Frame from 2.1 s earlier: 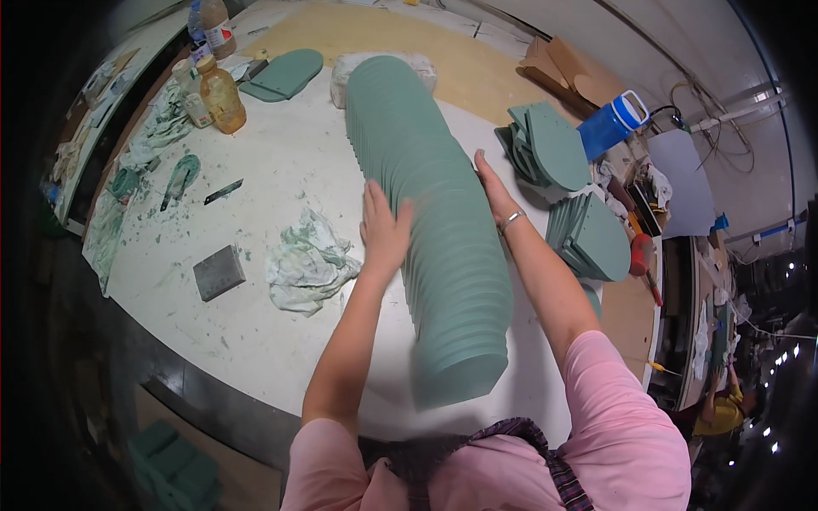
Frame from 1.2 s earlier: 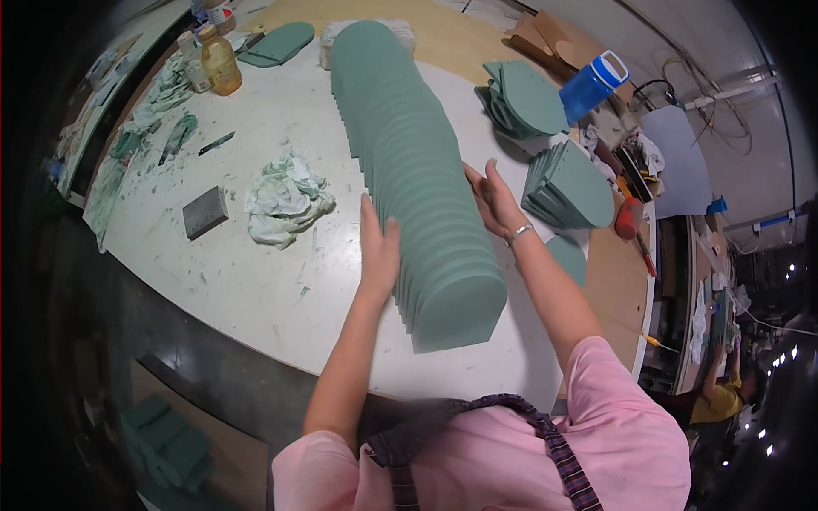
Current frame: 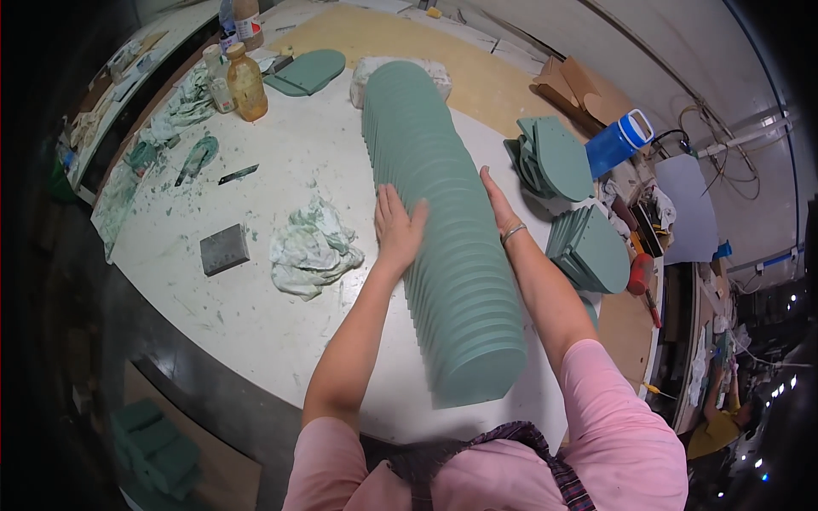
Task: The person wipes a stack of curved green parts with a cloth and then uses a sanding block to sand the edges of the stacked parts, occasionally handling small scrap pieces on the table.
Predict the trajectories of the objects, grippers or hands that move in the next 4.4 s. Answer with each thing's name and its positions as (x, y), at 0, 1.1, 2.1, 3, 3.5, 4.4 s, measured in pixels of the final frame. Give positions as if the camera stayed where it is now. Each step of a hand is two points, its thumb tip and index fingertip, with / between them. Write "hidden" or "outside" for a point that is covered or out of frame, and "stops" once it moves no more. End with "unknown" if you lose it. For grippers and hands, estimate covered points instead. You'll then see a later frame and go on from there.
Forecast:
long row of stacked green arched panels: (444, 215) (442, 226) (453, 249) (445, 232) (458, 245) (454, 244)
gray sanding block: (224, 249) (224, 249) (224, 249) (283, 266) (425, 353) (336, 337)
left hand: (422, 203)/(385, 184) (427, 262)/(398, 237) (467, 376)/(426, 322) (286, 290)/(293, 243) (403, 373)/(430, 344) (472, 379)/(435, 318)
right hand: (485, 162)/(449, 179) (497, 197)/(462, 212) (510, 361)/(517, 291) (509, 347)/(542, 329) (509, 335)/(531, 316) (519, 359)/(506, 286)

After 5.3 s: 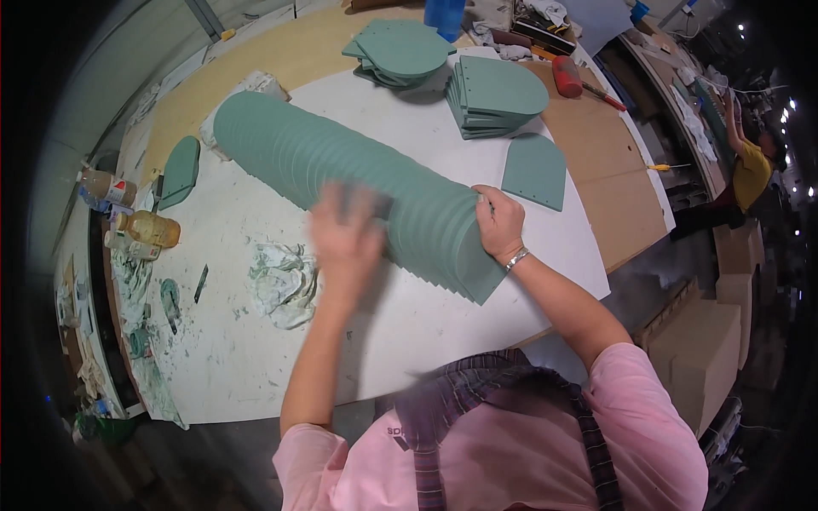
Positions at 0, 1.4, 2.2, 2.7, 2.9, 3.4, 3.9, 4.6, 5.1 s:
long row of stacked green arched panels: (371, 181) (351, 174) (346, 171) (342, 174) (341, 177) (343, 178) (329, 165) (318, 162) (320, 161)
gray sanding block: (367, 203) (272, 127) (207, 111) (231, 177) (246, 177) (238, 218) (219, 249) stops
left hand: (383, 228)/(383, 191) (266, 142)/(257, 120) (222, 125)/(215, 104) (245, 189)/(234, 166) (260, 193)/(248, 168) (251, 235)/(240, 208) (279, 172)/(252, 174) (284, 170)/(253, 168) (306, 169)/(269, 171)
right hand: (482, 200)/(477, 191) (495, 203)/(488, 195) (496, 201)/(490, 195) (496, 200)/(488, 193) (496, 200)/(488, 193) (498, 197)/(489, 188) (311, 111)/(317, 102) (289, 109)/(289, 119) (289, 105)/(298, 121)

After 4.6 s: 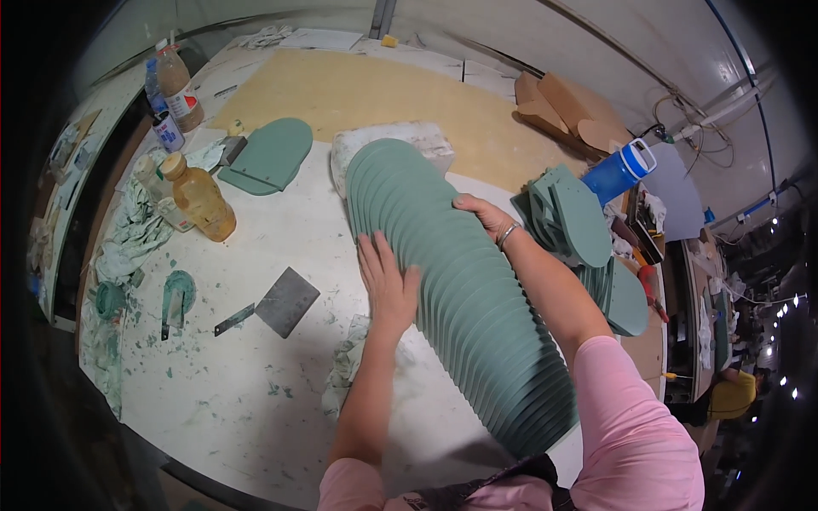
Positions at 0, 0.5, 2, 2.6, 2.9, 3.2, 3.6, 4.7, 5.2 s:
long row of stacked green arched panels: (454, 281) (461, 287) (489, 340) (504, 353) (501, 352) (505, 357) (489, 343) (506, 349) (522, 361)
gray sanding block: (288, 301) (288, 301) (288, 301) (288, 301) (288, 301) (288, 301) (288, 301) (547, 396) (531, 443)
left hand: (414, 266)/(377, 234) (446, 288)/(399, 257) (507, 387)/(464, 367) (542, 436)/(501, 417) (544, 439)/(512, 425) (532, 450)/(506, 427) (375, 388)/(355, 361) (513, 421)/(533, 397) (509, 450)/(528, 432)
right hand: (453, 200)/(437, 203) (466, 203)/(449, 216) (526, 314)/(502, 300) (573, 379)/(547, 344) (579, 421)/(564, 364) (576, 420)/(566, 368) (574, 391)/(580, 376) (572, 394)/(577, 382) (571, 394)/(578, 382)

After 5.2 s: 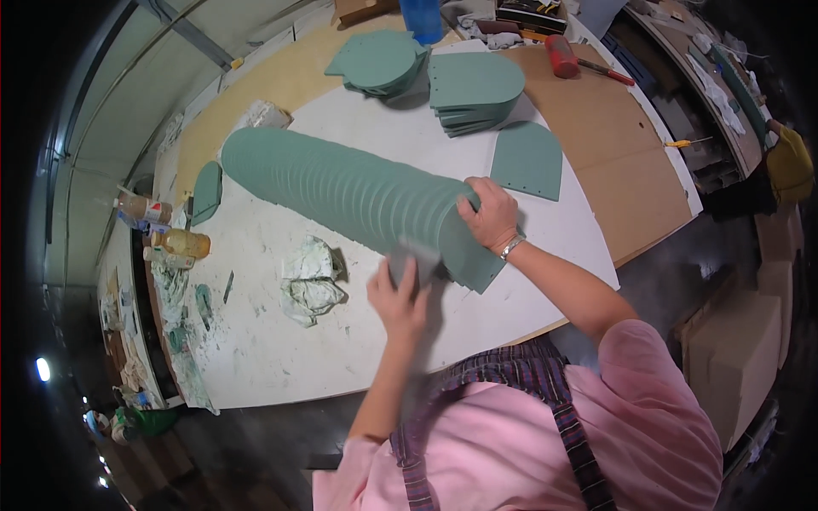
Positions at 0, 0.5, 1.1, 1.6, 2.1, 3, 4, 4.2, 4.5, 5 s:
long row of stacked green arched panels: (362, 195) (362, 196) (351, 190) (365, 187) (362, 176) (364, 187) (350, 185) (352, 179) (350, 184) (347, 177)
gray sanding block: (413, 264) (431, 298) (391, 228) (296, 269) (309, 231) (275, 180) (249, 151) (269, 203) (233, 161) (232, 165)
left hand: (424, 284)/(411, 255) (437, 313)/(428, 284) (409, 257)/(388, 227) (324, 276)/(298, 254) (329, 243)/(312, 217) (293, 194)/(275, 168) (267, 161)/(244, 143) (284, 206)/(262, 189) (252, 168)/(228, 155) (247, 173)/(227, 157)
right hand: (461, 199)/(469, 184) (459, 196)/(470, 184) (457, 199)/(464, 186) (473, 194)/(478, 177) (445, 194)/(451, 171) (437, 199)/(439, 175) (438, 199)/(440, 174) (448, 200)/(448, 175) stops

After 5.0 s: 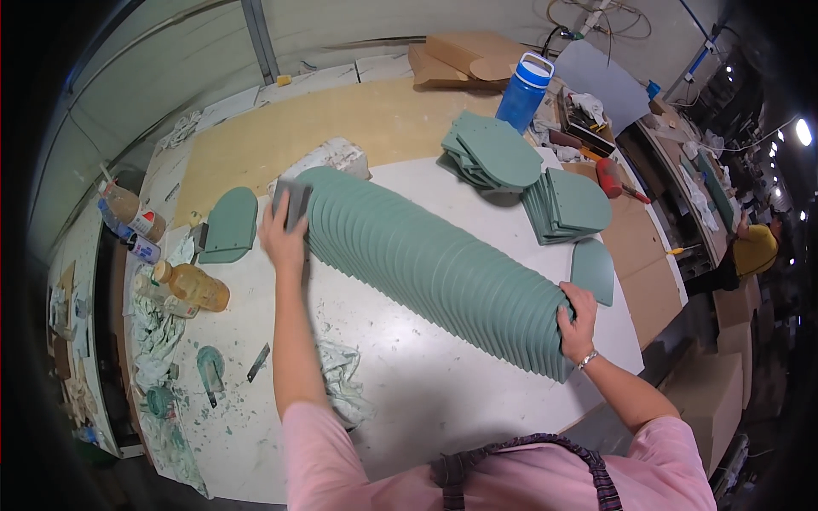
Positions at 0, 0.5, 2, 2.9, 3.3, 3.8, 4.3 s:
long row of stacked green arched panels: (426, 259) (430, 260) (439, 245) (440, 247) (447, 248) stops
gray sanding block: (293, 204) (295, 229) (267, 294) stops
small green applicator pad: hidden hidden (215, 356) (282, 400) (394, 437) (297, 452) (236, 432)
green-coated metal spatula strip: (207, 383) (207, 383) (207, 383) (207, 383) (207, 383) (212, 379) (162, 398)
left hand: (307, 221)/(286, 191) (304, 249)/(288, 219) (220, 350)/(211, 346) (280, 418)/(283, 410) (386, 443)/(394, 431) (221, 391)/(214, 388) (168, 411)/(170, 411)
right hand: (562, 309)/(565, 286) (566, 309)/(568, 287) (571, 298)/(569, 278) (563, 298)/(565, 276) (407, 453)/(387, 434) (301, 461)/(295, 449) (238, 439)/(237, 426)

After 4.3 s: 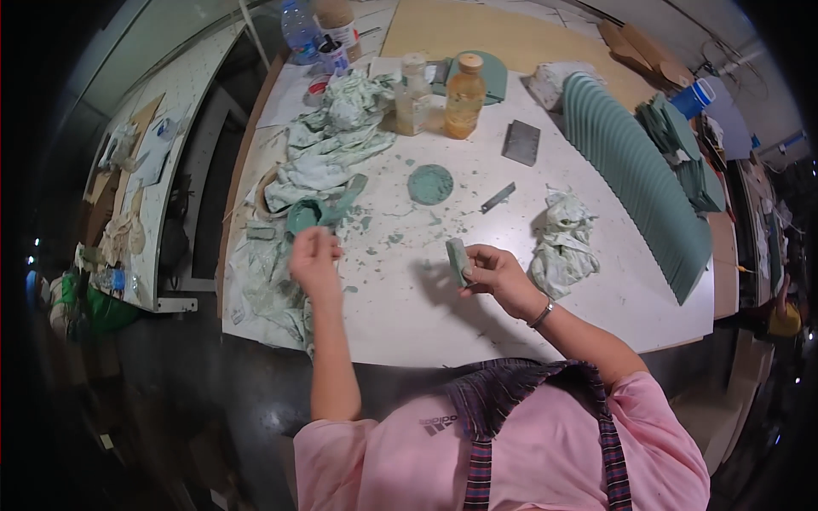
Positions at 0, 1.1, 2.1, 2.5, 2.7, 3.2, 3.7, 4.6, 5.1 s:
long row of stacked green arched panels: (639, 172) (639, 172) (639, 172) (639, 172) (639, 172) (639, 172) (639, 172) (639, 172) (632, 204)
small green applicator pad: (458, 262) (361, 245) (322, 216) (327, 215) (321, 224) (332, 223) (453, 238) (608, 273) (692, 251)
green-coated metal spatula strip: (343, 204) (299, 222) (296, 227) (312, 227) (295, 228) (321, 230) (406, 199) (436, 200) (436, 200)
left hand: (325, 231)/(327, 231) (298, 226)/(292, 226) (294, 247)/(293, 246) (304, 247)/(304, 248) (296, 247)/(296, 249) (316, 253)/(316, 254) (396, 213)/(393, 214) (610, 277)/(612, 270) (691, 258)/(693, 247)
right hand: (465, 268)/(455, 257) (375, 241)/(369, 244) (337, 210)/(330, 218) (340, 208)/(334, 217) (334, 219)/(330, 226) (343, 217)/(338, 224) (470, 242)/(455, 240) (621, 296)/(608, 297) (692, 268)/(704, 247)

